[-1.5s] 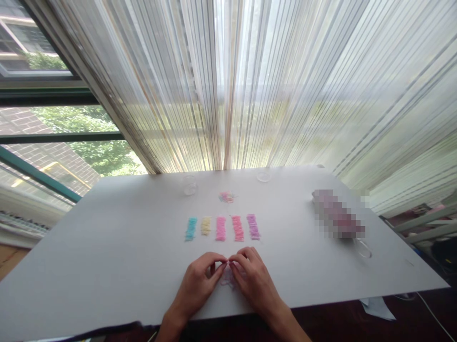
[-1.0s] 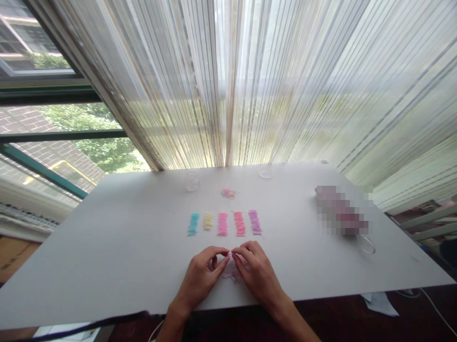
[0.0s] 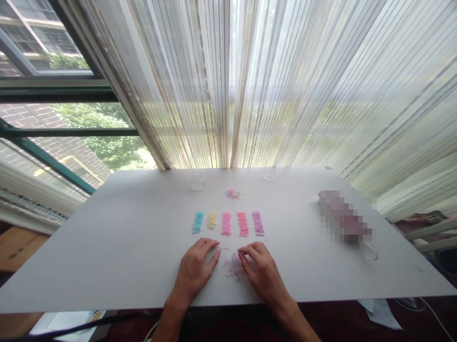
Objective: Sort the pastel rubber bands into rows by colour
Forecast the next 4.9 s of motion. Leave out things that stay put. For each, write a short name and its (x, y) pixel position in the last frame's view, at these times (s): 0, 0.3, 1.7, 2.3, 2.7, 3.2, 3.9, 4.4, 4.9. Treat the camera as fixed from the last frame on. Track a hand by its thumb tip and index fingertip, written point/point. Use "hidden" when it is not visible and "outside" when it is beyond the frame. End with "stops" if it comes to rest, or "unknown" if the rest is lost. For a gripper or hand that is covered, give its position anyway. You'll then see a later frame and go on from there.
left hand: (218, 250)/(221, 246) (221, 249)/(224, 251) (229, 250)/(230, 247) (226, 247)/(229, 250) (226, 248)/(229, 250) (227, 248)/(228, 251) (224, 264)/(229, 262) (234, 259)/(237, 257) (231, 254)/(233, 250)
right hand: (242, 253)/(237, 253) (241, 255)/(236, 254) (265, 239)/(262, 238) (269, 232)/(265, 230) (270, 233)/(266, 230) (267, 239)/(259, 234) (269, 241)/(262, 240) (242, 258)/(239, 258) (246, 251)/(243, 253)

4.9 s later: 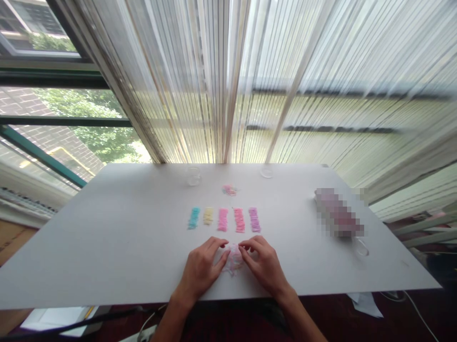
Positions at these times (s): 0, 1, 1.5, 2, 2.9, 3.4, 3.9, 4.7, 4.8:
purple rubber band: (236, 246) (238, 244) (258, 232) (259, 227) hidden hidden hidden hidden hidden
left hand: (227, 250)/(229, 247) (233, 248)/(236, 247) (232, 247)/(234, 247) (231, 246)/(232, 247) (222, 250)/(226, 248) (216, 259)/(221, 252) (218, 255)/(223, 256) (218, 259)/(222, 261) (218, 257)/(222, 261)
right hand: (242, 247)/(238, 249) (243, 247)/(241, 247) (262, 233)/(259, 234) (264, 229)/(261, 225) (261, 242)/(254, 241) (252, 253)/(245, 253) stops

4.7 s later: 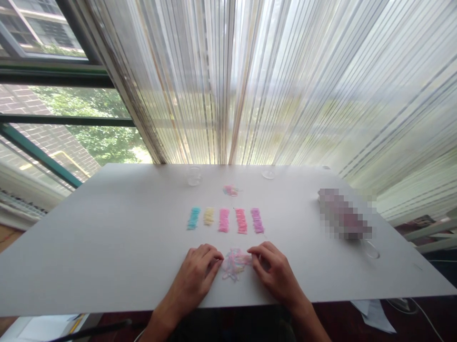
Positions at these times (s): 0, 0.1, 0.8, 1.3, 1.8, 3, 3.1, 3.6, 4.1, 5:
left hand: (219, 261)/(223, 263) (219, 259)/(223, 263) (232, 257)/(234, 257) (232, 259)/(235, 260) (228, 254)/(231, 250) (227, 258)/(230, 257) (227, 259)/(230, 257) (228, 261)/(232, 258) (225, 257)/(228, 257) (227, 256)/(229, 256)
right hand: (255, 255)/(248, 255) (254, 255)/(248, 255) (243, 260)/(242, 262) (245, 258)/(241, 259) (251, 249)/(246, 250) (238, 253)/(233, 254) (238, 254)/(233, 254) (238, 253)/(236, 257) (246, 249)/(244, 252) (240, 253)/(239, 252)

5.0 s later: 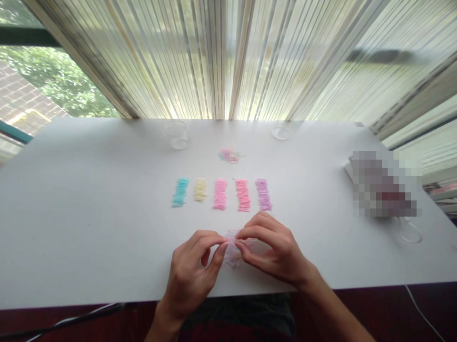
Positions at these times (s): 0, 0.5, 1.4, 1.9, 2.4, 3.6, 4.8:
coral pink rubber band: (232, 240) (231, 238) (247, 206) hidden hidden hidden hidden
coral pink rubber band: hidden hidden hidden hidden hidden (248, 235) (241, 229)
left hand: (221, 245)/(225, 245) (221, 243)/(225, 242) (222, 241)/(225, 239) (218, 243)/(225, 234) (223, 258)/(224, 251) (236, 240)/(243, 236) (232, 234)/(235, 231)
right hand: (239, 242)/(237, 242) (238, 242)/(236, 240) (256, 206)/(249, 208) (259, 241)/(250, 241) (256, 241)/(250, 242) (261, 241)/(253, 240) (251, 229)/(247, 232)

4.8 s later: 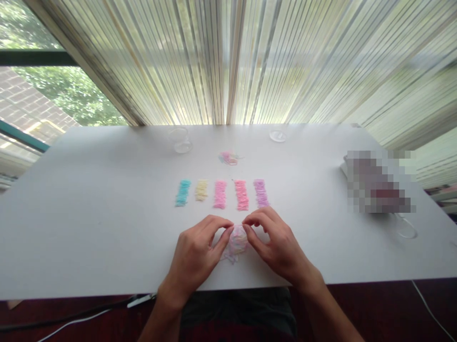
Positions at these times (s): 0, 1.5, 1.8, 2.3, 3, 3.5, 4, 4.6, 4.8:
coral pink rubber band: (239, 225) (244, 203) hidden hidden hidden hidden hidden hidden hidden
turquoise rubber band: hidden hidden hidden hidden hidden (233, 245) (232, 242) (179, 209) (177, 206)
left hand: (230, 230)/(233, 227) (226, 228)/(228, 226) (223, 232)/(226, 230) (224, 251)/(229, 245) (225, 245)/(232, 243) (225, 249)/(231, 242) (222, 244)/(229, 242) (175, 216)/(179, 213) (167, 209)/(171, 208)
right hand: (248, 225)/(244, 228) (251, 205)/(246, 205) (257, 210)/(251, 210) (253, 253)/(246, 249) (240, 250)/(236, 249) (241, 245)/(238, 250) (240, 242)/(237, 246) (244, 241)/(238, 244) (245, 240)/(239, 242)

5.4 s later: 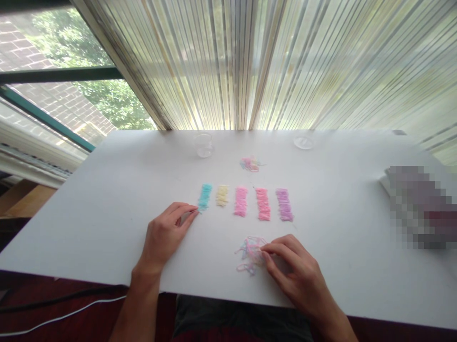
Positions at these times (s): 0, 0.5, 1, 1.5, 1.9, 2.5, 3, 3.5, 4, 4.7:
pale yellow rubber band: hidden hidden hidden hidden hidden hidden (257, 255) (263, 253) (259, 254) (256, 226)
left hand: (194, 212)/(196, 210) (194, 211)/(191, 203) (196, 212)/(197, 207) (201, 215)/(202, 210) (250, 265)/(257, 258) (249, 260)/(255, 257) (244, 257)/(250, 255) (249, 261)/(256, 252) (252, 260)/(257, 257) (250, 228)/(252, 228)
right hand: (268, 252)/(261, 254) (268, 253)/(263, 255) (268, 253)/(262, 255) (271, 252)/(264, 252) (272, 269)/(268, 271) (264, 262)/(259, 257) (267, 260)/(261, 261) (275, 258)/(270, 259) (265, 262)/(259, 252) (262, 228)/(259, 229)

